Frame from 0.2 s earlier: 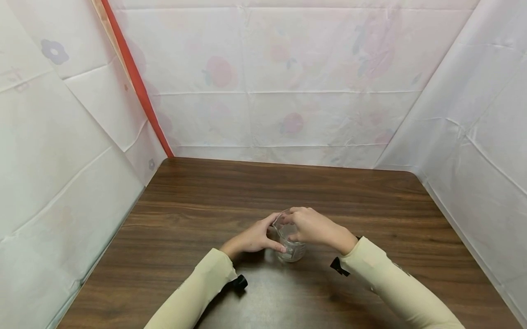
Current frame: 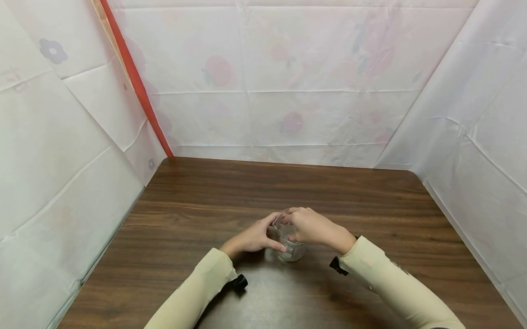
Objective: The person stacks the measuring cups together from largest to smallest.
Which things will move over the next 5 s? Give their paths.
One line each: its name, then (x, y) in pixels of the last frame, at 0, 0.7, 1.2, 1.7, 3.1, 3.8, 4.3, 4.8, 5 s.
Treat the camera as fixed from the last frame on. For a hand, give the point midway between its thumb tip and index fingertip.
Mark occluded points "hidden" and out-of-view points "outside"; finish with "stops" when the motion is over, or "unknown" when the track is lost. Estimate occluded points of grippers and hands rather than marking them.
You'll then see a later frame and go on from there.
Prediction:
right hand: (278, 234) (279, 236) (280, 235) (279, 235) (275, 231) (275, 225) (278, 220) (280, 215) (281, 214)

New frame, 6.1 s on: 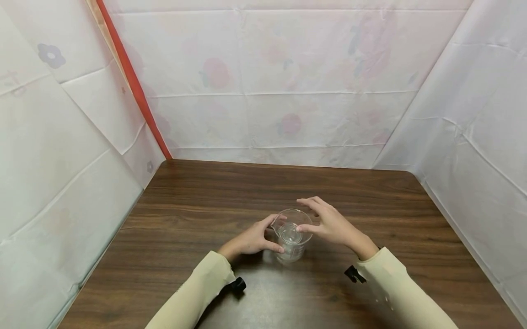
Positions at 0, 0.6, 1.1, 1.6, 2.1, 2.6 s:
large clear glass measuring beaker: (291, 236) (291, 236) (291, 236) (291, 234) (291, 228) (290, 215)
small clear glass measuring cup: (291, 239) (291, 239) (291, 239) (291, 236) (290, 230) (288, 217)
left hand: (280, 234) (280, 234) (280, 234) (281, 232) (280, 228) (278, 214)
right hand: (290, 216) (295, 231) (290, 234) (290, 233) (289, 227) (287, 213)

